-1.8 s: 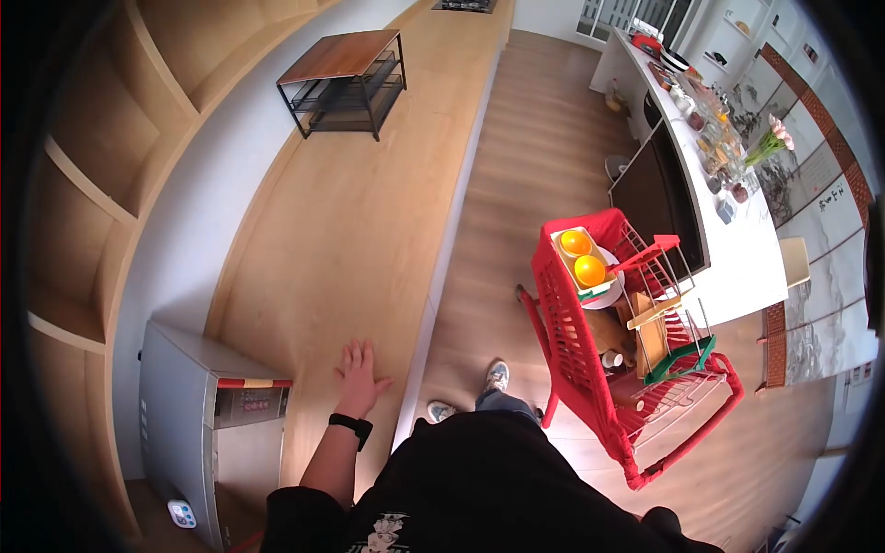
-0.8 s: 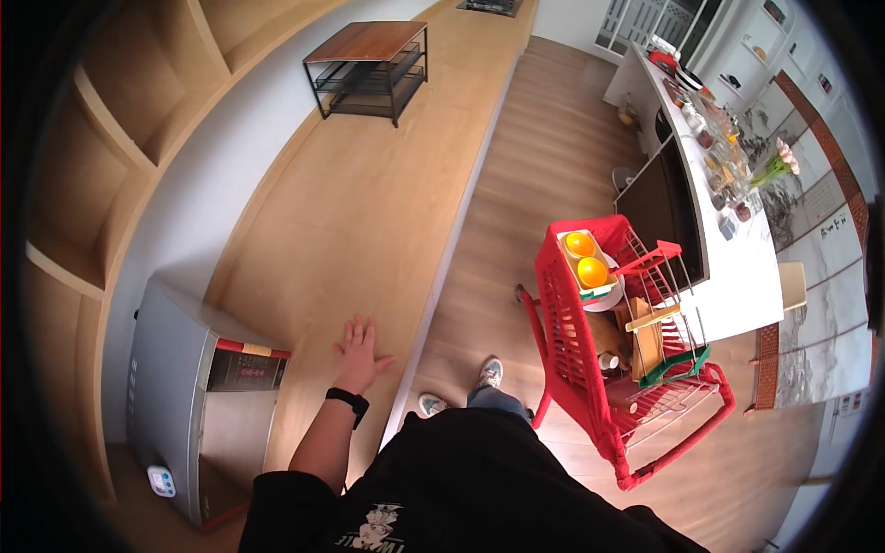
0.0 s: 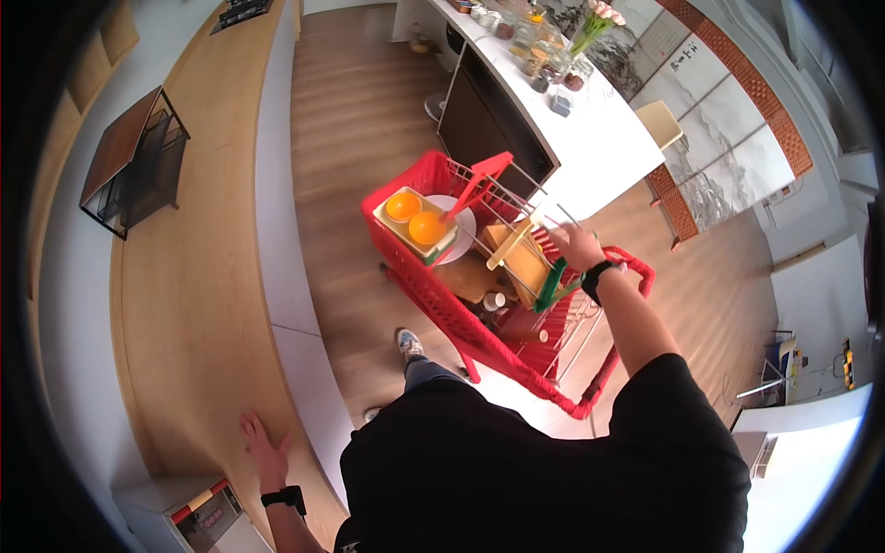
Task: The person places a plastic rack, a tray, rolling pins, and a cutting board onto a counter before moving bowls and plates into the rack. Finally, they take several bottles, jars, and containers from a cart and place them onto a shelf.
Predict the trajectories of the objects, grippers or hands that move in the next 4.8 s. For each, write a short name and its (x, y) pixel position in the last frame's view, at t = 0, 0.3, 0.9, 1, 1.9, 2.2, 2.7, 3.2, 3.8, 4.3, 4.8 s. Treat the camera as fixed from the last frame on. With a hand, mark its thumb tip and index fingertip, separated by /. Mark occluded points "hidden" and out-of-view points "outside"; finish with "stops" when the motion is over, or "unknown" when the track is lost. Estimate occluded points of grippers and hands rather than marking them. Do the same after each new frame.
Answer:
red, cream and green tiered plastic rack: (514, 238) (517, 229) (477, 151) (384, 173) (166, 410) (149, 382) (136, 380) (132, 418) (135, 443) (133, 451) (133, 452)
left hand: (288, 440)/(251, 412) (289, 442)/(249, 413) (289, 443)/(251, 417) (290, 452)/(248, 425) (286, 489)/(241, 469) (303, 506)/(250, 501) (328, 530)/outside (329, 531)/outside unknown
right hand: (553, 237)/(561, 229) (556, 240)/(564, 248) (561, 208)/(566, 224) (496, 215)/(497, 227) (230, 373)/(229, 374) (202, 361)/(204, 360) (184, 363)/(178, 355) (198, 402)/(176, 387) (192, 413)/(169, 398) (189, 418)/(163, 392) (229, 389)/(206, 376)

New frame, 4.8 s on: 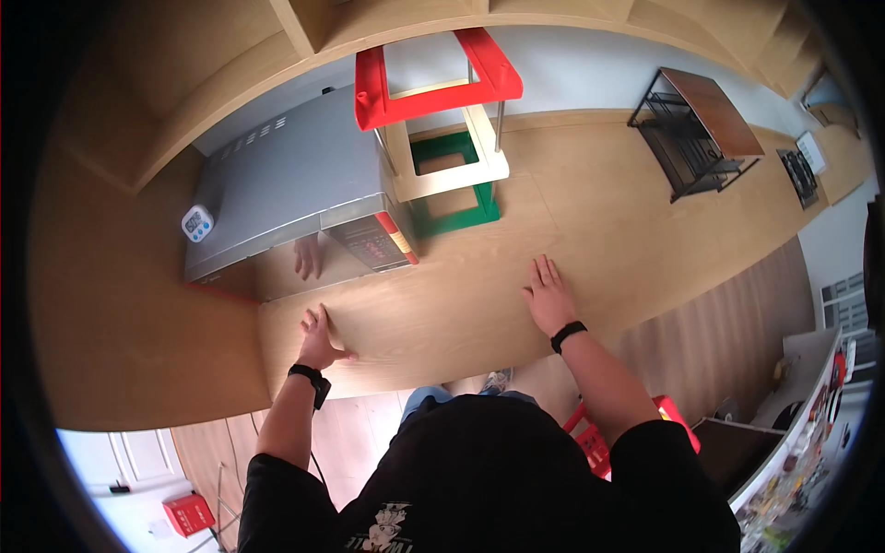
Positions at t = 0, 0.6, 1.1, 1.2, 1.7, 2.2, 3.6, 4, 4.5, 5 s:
rectangular wooden tray: (594, 542) (594, 542) (594, 542) (594, 542) (588, 530) (586, 531) (610, 525) (652, 460) (538, 399) (377, 363)
left hand: (354, 362)/(317, 305) (363, 346)/(339, 330) (443, 377)/(484, 335) (448, 370)/(492, 332) (443, 382)/(488, 333) unknown
right hand: (523, 290)/(535, 262) (526, 451)/(542, 436) (522, 509)/(532, 505) (551, 517)/(561, 515) outside/(560, 551) (564, 550)/(553, 542) (579, 552)/(574, 543) (646, 520)/(642, 507) (601, 450)/(593, 436) (523, 372)/(542, 344)

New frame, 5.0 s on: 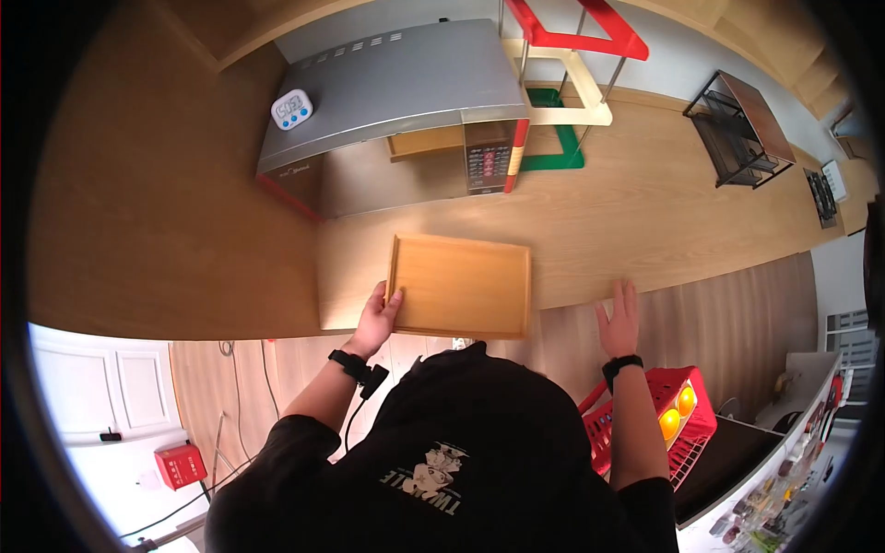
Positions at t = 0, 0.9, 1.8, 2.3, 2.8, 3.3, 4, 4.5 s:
rectangular wooden tray: (459, 286) (426, 273) (419, 262) (422, 266) (415, 260) (409, 255) stops
left hand: (402, 293)/(405, 282) (369, 276)/(362, 287) (408, 313)/(405, 275) (411, 316)/(412, 276) unknown
right hand: (601, 306)/(621, 280) (570, 296)/(603, 258) stops

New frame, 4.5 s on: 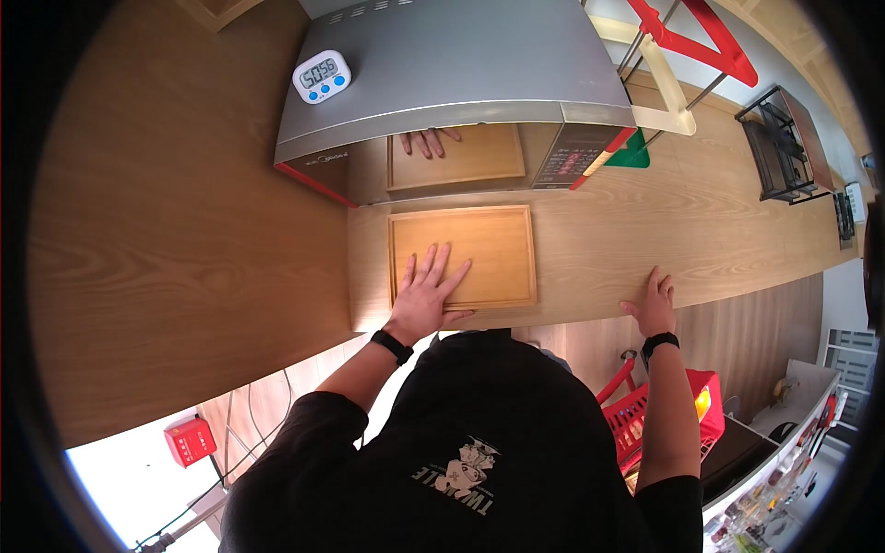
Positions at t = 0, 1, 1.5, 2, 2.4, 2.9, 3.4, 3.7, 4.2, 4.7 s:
right hand: (623, 308)/(660, 266) (622, 306)/(658, 266) (624, 307)/(660, 267) (624, 307)/(659, 268) (624, 307)/(659, 266) (624, 307)/(660, 268) (625, 337)/(645, 305) (625, 404)/(624, 405) (657, 490)/(649, 496) (642, 501)/(638, 504)

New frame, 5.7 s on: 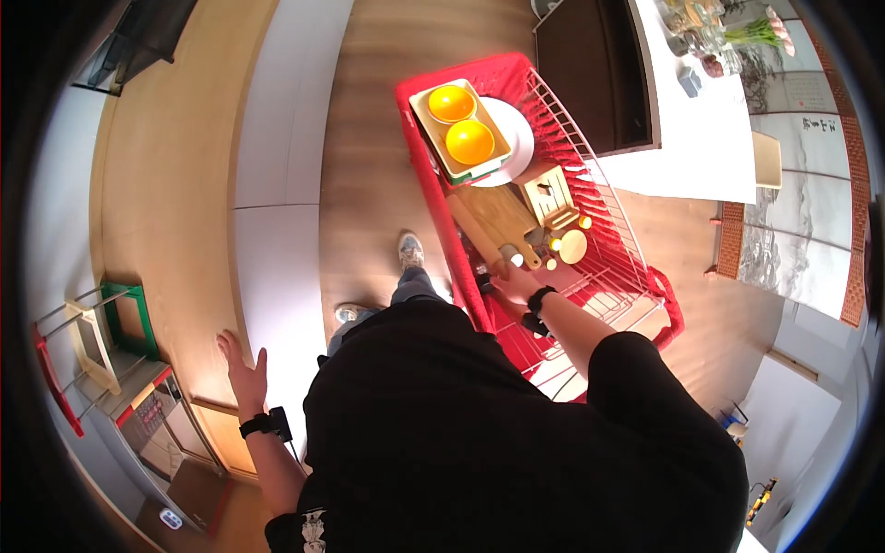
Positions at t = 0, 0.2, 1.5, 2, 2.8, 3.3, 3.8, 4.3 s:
wooden rolling pin with handles: hidden hidden (321, 310) (286, 339) (260, 334) (232, 430) (226, 436) (222, 439)
plain wooden rolling pin: (509, 307) (509, 307) (509, 307) (509, 304) (598, 229) (310, 253) (242, 339) (232, 378)
right hand: (491, 280)/(501, 267) (512, 282)/(520, 275) (515, 275)/(521, 265) (519, 316)/(520, 309) (644, 298)/(650, 303) (407, 300)/(412, 283) (316, 352)/(311, 341) (291, 383)/(282, 369)

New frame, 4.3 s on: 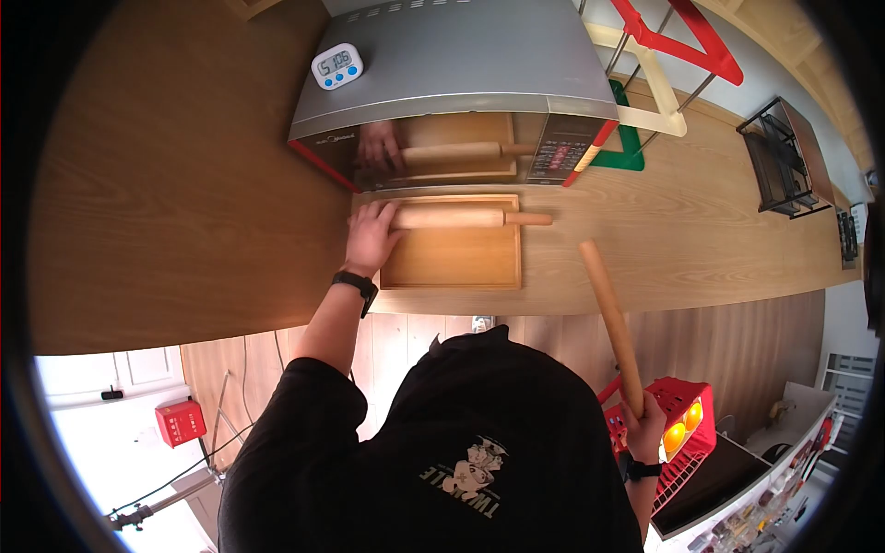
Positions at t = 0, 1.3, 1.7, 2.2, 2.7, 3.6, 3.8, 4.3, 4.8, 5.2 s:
wooden rolling pin with handles: (448, 218) (489, 244) (534, 254) (615, 235) (613, 245) (638, 241) stops
plain wooden rolling pin: (615, 329) (634, 341) (642, 354) (656, 354) (652, 279) (657, 267) (657, 267) (649, 243) (624, 217) (618, 214)
left hand: (401, 232)/(398, 201) (431, 256)/(432, 229) (481, 268)/(480, 242) (584, 273)/(583, 242) (575, 279)/(585, 248) (588, 319)/(610, 289) (582, 297)/(612, 276) (570, 268)/(582, 234) (558, 257)/(528, 220) (553, 253)/(520, 217)
right hand: (624, 403)/(634, 395) (618, 419)/(632, 409) (621, 427)/(636, 419) (614, 426)/(620, 422) (609, 334)/(619, 328) (646, 400)/(653, 387) (650, 455)/(653, 448) (614, 498)/(612, 498) (599, 475)/(598, 482) (603, 478)/(604, 483)

